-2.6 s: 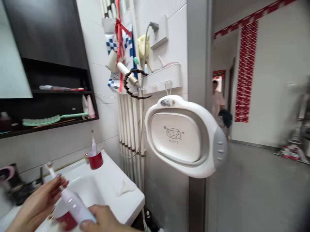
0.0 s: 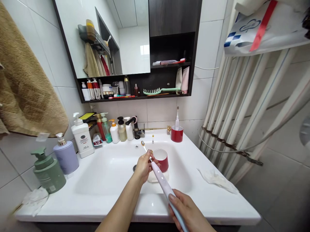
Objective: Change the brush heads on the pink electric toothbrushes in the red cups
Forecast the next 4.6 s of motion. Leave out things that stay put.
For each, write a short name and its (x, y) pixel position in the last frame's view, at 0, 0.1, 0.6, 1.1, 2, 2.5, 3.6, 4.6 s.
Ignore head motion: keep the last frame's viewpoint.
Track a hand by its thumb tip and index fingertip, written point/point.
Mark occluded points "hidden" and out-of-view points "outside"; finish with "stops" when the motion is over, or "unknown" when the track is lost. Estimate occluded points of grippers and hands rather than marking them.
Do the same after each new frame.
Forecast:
pink and blue electric toothbrush: (166, 188) (164, 188) (159, 183) (158, 174) (161, 135) (163, 123) hidden (161, 124)
red cup with gold handle: (161, 160) (161, 160) (161, 160) (161, 160) (164, 149) (164, 134) stops
brush head with dark bristles: (144, 146) (143, 147) (144, 143) (144, 134) (160, 118) (163, 110) stops
left hand: (150, 149)/(153, 158) (149, 149)/(152, 157) (149, 147)/(153, 155) (148, 141)/(154, 148) (160, 149)/(162, 145) (162, 134)/(163, 132) (168, 115)/(156, 103) (150, 139)/(155, 152)
right hand: (168, 192)/(167, 203) (166, 191)/(166, 203) (161, 188)/(159, 196) (157, 170)/(154, 175) (160, 137)/(159, 138) (161, 125)/(161, 124) (167, 116)/(175, 102) (175, 124)/(176, 132)

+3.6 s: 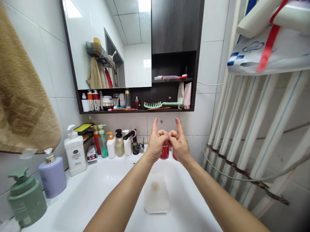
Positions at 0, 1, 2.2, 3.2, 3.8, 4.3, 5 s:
pink patterned electric toothbrush: (179, 140) (179, 140) (158, 178) (146, 185) (144, 191) (142, 192) (142, 193)
red cup with gold handle: (175, 155) (178, 152) (158, 195) (157, 183) stops
brush head with pale bristles: (180, 126) (180, 126) (156, 150) (128, 156) (122, 165) (122, 167) (122, 168)
left hand: (169, 136)/(156, 120) (149, 161)/(154, 177) (158, 168)/(157, 164) (137, 174)/(138, 172) (129, 171)/(131, 173) (128, 172)/(129, 175) (127, 173)/(129, 176)
right hand: (168, 137)/(177, 120) (177, 144)/(178, 153) (160, 195)/(160, 194) (153, 191)/(151, 184) (146, 202)/(146, 206) (146, 204)/(148, 211) (146, 204)/(148, 211)

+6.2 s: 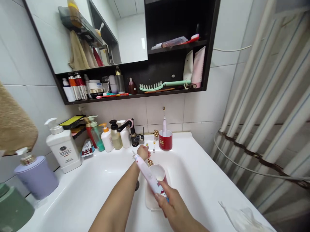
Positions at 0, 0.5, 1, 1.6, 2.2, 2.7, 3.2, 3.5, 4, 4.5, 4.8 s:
pink patterned electric toothbrush: (150, 178) (152, 176) (154, 175) (147, 187) (146, 188) (146, 186) (149, 195) (147, 193) (151, 198) (157, 163) (164, 167)
red cup with gold handle: (158, 176) (158, 176) (158, 176) (158, 176) (158, 176) (158, 176) (158, 176) (158, 176) (158, 176) (160, 191) (166, 191)
brush head with yellow bristles: (154, 146) (150, 145) (146, 144) (123, 154) (124, 152) (125, 151) (129, 150) (129, 149) (136, 148) (158, 135) (162, 140)
left hand: (149, 147)/(148, 148) (156, 146)/(151, 146) (147, 152)/(148, 154) (128, 157)/(128, 161) (130, 158)/(130, 165) (131, 157)/(136, 164) (134, 158)/(139, 163) (135, 158)/(139, 162) (138, 159)/(147, 165) (155, 196)/(156, 189) (161, 192)/(163, 185)

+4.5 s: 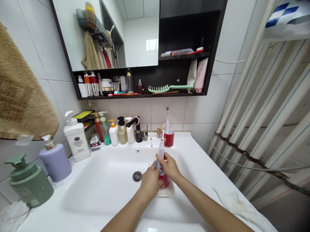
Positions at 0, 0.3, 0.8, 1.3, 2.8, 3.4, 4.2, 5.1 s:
pink and blue electric toothbrush: (167, 127) (167, 127) (167, 127) (167, 127) (162, 182) (156, 178) stops
pink patterned electric toothbrush: (161, 155) (167, 158) (188, 132) (187, 127) stops
red cup with gold handle: (169, 138) (169, 138) (169, 138) (171, 137) (166, 169) stops
red cup with gold handle: (163, 179) (168, 178) (189, 147) (186, 141) stops
brush head with dark bristles: (168, 111) (168, 111) (168, 111) (168, 111) (142, 145) (136, 145) stops
brush head with yellow bristles: (163, 131) (167, 136) (188, 114) (186, 112) stops
left hand: (159, 181)/(160, 176) (166, 178)/(167, 173) (188, 148)/(188, 145) (173, 137)/(173, 133) (147, 151)/(149, 154) (141, 149)/(143, 152) stops
right hand: (159, 157)/(158, 156) (166, 158)/(164, 158) (186, 133)/(184, 134) (185, 129)/(183, 129) (154, 171)/(154, 177) (152, 175)/(153, 181) stops

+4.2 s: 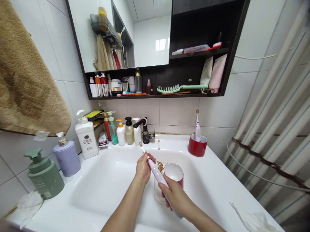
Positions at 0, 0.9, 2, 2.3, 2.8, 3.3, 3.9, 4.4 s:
pink and blue electric toothbrush: (162, 184) (162, 186) (169, 171) (169, 170) (169, 173) (161, 182) (160, 182) (162, 184)
brush head with dark bristles: (142, 148) (142, 149) (158, 144) (162, 143) stops
brush head with pale bristles: (159, 144) (159, 144) (159, 144) (160, 141) (155, 141) (143, 146) stops
right hand: (160, 182)/(159, 188) (161, 183)/(159, 187) (168, 172)/(164, 174) (168, 173)/(164, 173) (169, 174)/(165, 174) (161, 184)/(158, 183) (159, 183)/(156, 183) (160, 181)/(156, 180)

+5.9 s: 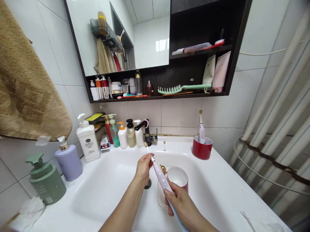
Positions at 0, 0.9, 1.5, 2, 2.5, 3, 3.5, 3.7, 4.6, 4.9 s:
pink and blue electric toothbrush: (167, 190) (166, 192) (178, 159) (177, 159) (180, 133) (180, 130) (185, 130) stops
pink patterned electric toothbrush: (201, 133) (201, 133) (201, 133) (201, 133) (201, 133) (201, 133) (201, 133) (201, 133) (201, 133) (206, 144)
red cup with gold handle: (177, 179) (177, 179) (177, 179) (179, 179) (180, 147) (180, 144) (181, 146) stops
red cup with gold handle: (202, 148) (202, 148) (202, 148) (202, 148) (202, 148) (202, 148) (202, 148) (202, 148) (201, 149) (202, 158)
brush head with pale bristles: (147, 149) (149, 148) (192, 124) (177, 136) (180, 115) stops
brush head with yellow bristles: (201, 115) (201, 115) (201, 115) (201, 115) (201, 115) (201, 115) (201, 115) (201, 115) (201, 115) (205, 120)
left hand: (152, 154)/(153, 156) (154, 154)/(155, 156) (167, 171)/(168, 170) (177, 183)/(177, 178) (180, 147)/(178, 144) (179, 144)/(176, 136) (191, 130)/(165, 108) (188, 132)/(171, 117) (169, 178)/(169, 189) (169, 179)/(169, 186)
right hand: (163, 187)/(160, 188) (164, 186)/(160, 190) (176, 156)/(174, 156) (177, 160)/(176, 162) (178, 135)/(178, 134) (181, 131)/(182, 128) (191, 133)/(203, 107) (193, 136)/(197, 117) (202, 145)/(203, 143) (204, 158)/(205, 156)

